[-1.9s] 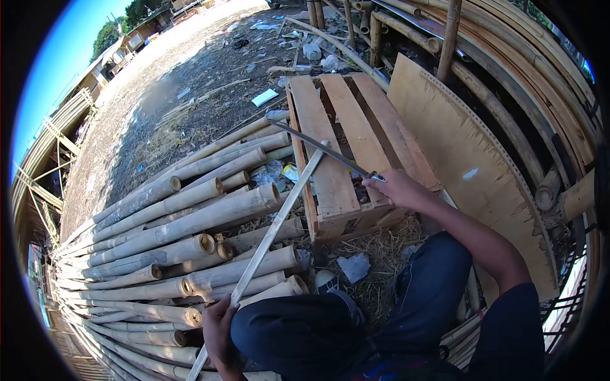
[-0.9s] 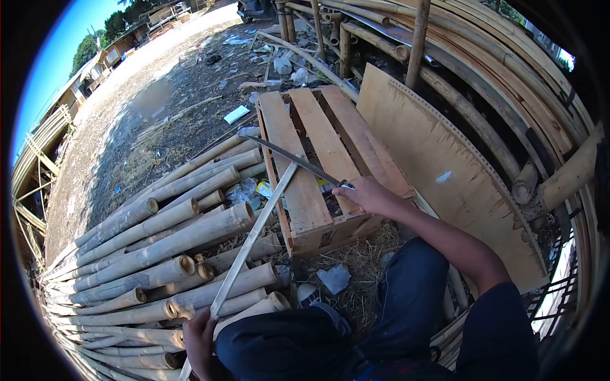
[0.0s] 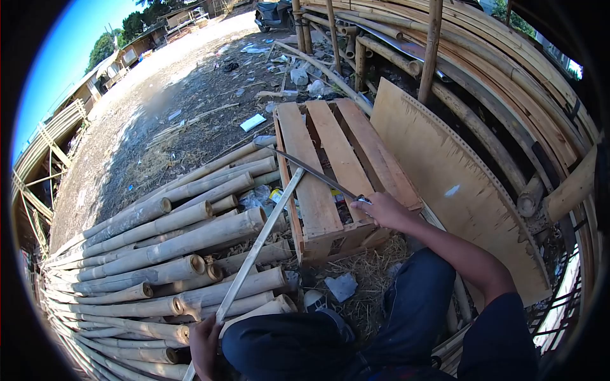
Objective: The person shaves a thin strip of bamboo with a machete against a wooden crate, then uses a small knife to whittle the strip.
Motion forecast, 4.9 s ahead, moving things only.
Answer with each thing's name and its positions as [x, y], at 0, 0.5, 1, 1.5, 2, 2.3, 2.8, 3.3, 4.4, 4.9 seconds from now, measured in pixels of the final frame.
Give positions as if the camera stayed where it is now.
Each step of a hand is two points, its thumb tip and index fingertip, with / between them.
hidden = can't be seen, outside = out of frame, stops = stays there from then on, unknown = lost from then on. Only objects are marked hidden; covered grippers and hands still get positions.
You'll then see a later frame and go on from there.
long thin bamboo strip: [244, 271] [245, 270] [244, 271] [238, 275] [240, 279] [237, 282] [236, 284] [240, 284] [240, 280] [231, 287]
machete with dark handle: [324, 179] [316, 186] [307, 194] [308, 196] [329, 173] [303, 196] [326, 177] [297, 205] [315, 186] [304, 192]
left hand: [220, 326]/[216, 315] [223, 318]/[215, 309] [225, 313]/[215, 305] [223, 312]/[212, 304] [225, 316]/[215, 309] [225, 316]/[214, 308] [222, 317]/[211, 309] [228, 316]/[217, 306] stops
right hand: [351, 203]/[373, 215] [346, 207]/[363, 217] [338, 217]/[365, 225] [342, 212]/[362, 223] [356, 194]/[373, 212] [339, 215]/[362, 218] [351, 199]/[371, 216] [336, 222]/[362, 224] [348, 205]/[371, 220] [340, 213]/[360, 214]

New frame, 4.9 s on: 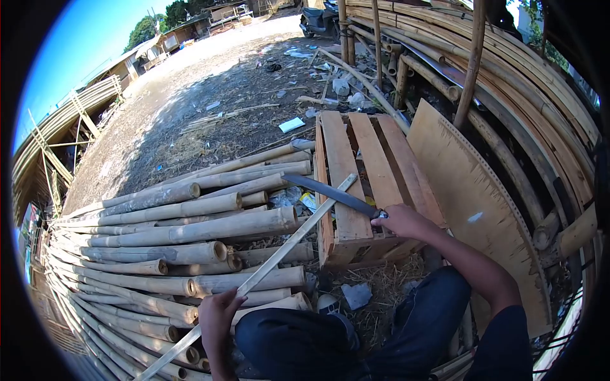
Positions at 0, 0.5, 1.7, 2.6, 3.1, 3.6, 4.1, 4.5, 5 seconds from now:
machete with dark handle: [341, 197] [344, 192] [352, 190] [339, 204] [335, 202] [359, 177] [331, 204] [334, 194] [333, 200]
left hand: [247, 300]/[238, 294] [245, 298]/[234, 289] [242, 305]/[234, 298] [231, 304]/[228, 298] [240, 298]/[246, 303] [235, 304]/[242, 311] [241, 301]/[249, 309] stops
right hand: [372, 222]/[389, 226] [370, 216]/[384, 215] [374, 212]/[387, 225] [372, 225]/[387, 228] [368, 228]/[380, 225] [377, 207]/[392, 216] [366, 223]/[384, 230] [365, 219]/[385, 231] [369, 222]/[389, 226]

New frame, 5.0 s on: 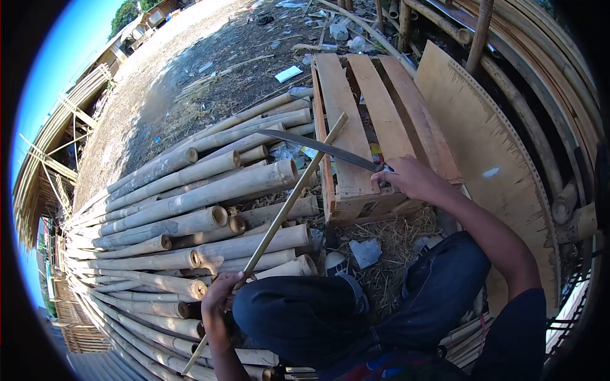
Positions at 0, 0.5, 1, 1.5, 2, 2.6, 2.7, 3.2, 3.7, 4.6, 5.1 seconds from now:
machete with dark handle: [331, 150] [350, 118] [366, 127] [324, 154] [351, 118] [358, 123] [356, 124] [356, 122] [341, 130] [333, 138] [331, 137]
left hand: [240, 273]/[252, 281] [242, 271]/[254, 276] [242, 277]/[251, 281] [242, 270]/[249, 273] [244, 267]/[255, 271] [240, 267]/[253, 273] [240, 269]/[253, 275] [248, 263]/[260, 271] [249, 260]/[262, 267] [248, 261]/[258, 266] [257, 253]/[266, 259]
right hand: [374, 175]/[398, 180] [382, 155]/[391, 162] [391, 152]/[406, 172] [368, 176]/[391, 178] [377, 151]/[395, 159] [387, 152]/[404, 172] [385, 153]/[403, 172] [382, 150]/[399, 166] [376, 155]/[397, 171] [369, 162]/[395, 172] [362, 166]/[389, 176]

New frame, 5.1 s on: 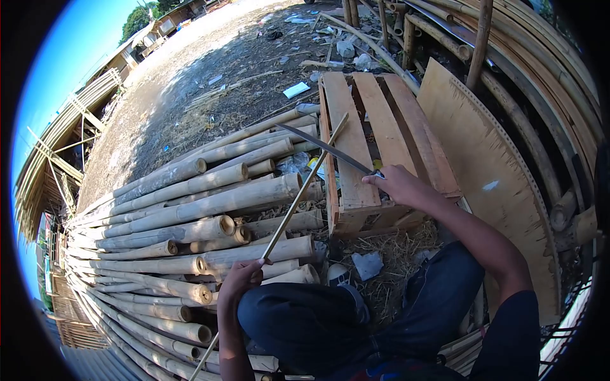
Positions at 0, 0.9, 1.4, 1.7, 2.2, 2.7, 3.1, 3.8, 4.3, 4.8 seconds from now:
long thin bamboo strip: [270, 248] [263, 242] [257, 244] [257, 240] [262, 243] [260, 245] [264, 244] [259, 246] [256, 250] [260, 247]
machete with dark handle: [336, 152] [374, 139] [344, 154] [352, 150] [382, 134] [357, 151] [377, 139] [349, 156] stops
left hand: [263, 260]/[271, 266] [257, 259]/[251, 253] [254, 260]/[243, 251] [252, 257]/[242, 248] [250, 264]/[239, 255] stops
right hand: [364, 180]/[390, 190] [390, 162]/[401, 182] [373, 180]/[394, 187] [384, 172]/[400, 184] [400, 153]/[411, 173] [382, 171]/[403, 190] [394, 159]/[412, 180] [375, 181]/[400, 196] [379, 181]/[397, 186] [379, 181]/[400, 192]

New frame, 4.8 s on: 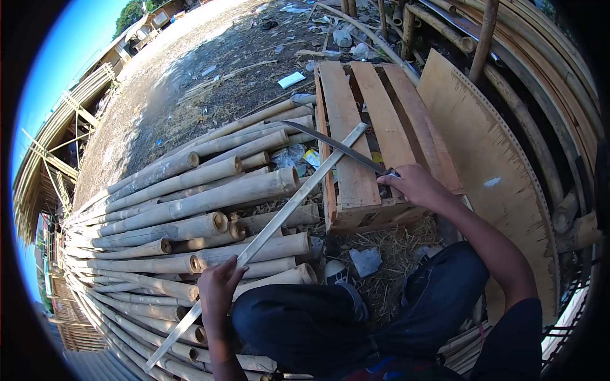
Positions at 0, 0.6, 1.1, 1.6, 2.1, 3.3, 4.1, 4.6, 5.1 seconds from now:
long thin bamboo strip: [254, 248] [254, 250] [254, 249] [257, 256] [256, 246] [254, 252] [270, 230] [271, 231] [253, 245]
machete with dark handle: [348, 151] [361, 139] [345, 160] [367, 134] [353, 152] [353, 141] [350, 164] [384, 133] [375, 95]
left hand: [244, 269]/[232, 260] [251, 266]/[239, 253] [246, 269]/[235, 257] [251, 275]/[238, 262] [236, 276]/[226, 263] [247, 271]/[237, 263] [246, 268]/[247, 264] [246, 273]/[241, 268] [235, 277]/[226, 267]
right hand: [379, 177]/[402, 189] [386, 166]/[406, 187] [380, 184]/[406, 194] [389, 170]/[412, 183] [386, 178]/[411, 191] [383, 172]/[403, 190] [380, 188]/[403, 194] [399, 161]/[420, 179] [401, 147]/[404, 162]

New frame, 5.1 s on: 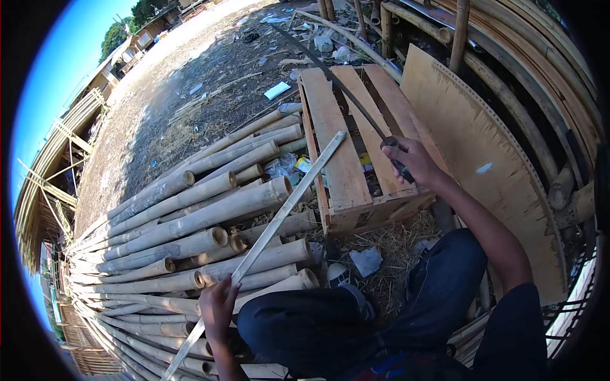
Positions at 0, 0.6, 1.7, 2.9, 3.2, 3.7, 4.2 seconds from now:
long thin bamboo strip: [253, 255] [260, 251] [260, 251] [249, 290] [237, 281] [242, 277] [243, 271]
machete with dark handle: [353, 98] [328, 175] [337, 163] [342, 149] [336, 158] [338, 162] [332, 156]
left hand: [238, 287]/[228, 278] [246, 284]/[235, 274] [244, 286]/[235, 278] [311, 199]/[304, 203] stops
right hand: [383, 145]/[389, 160] [362, 191]/[390, 194] [369, 184]/[399, 195] [376, 175]/[404, 184] [372, 174]/[395, 188] [369, 181]/[399, 191] [365, 180]/[393, 195]

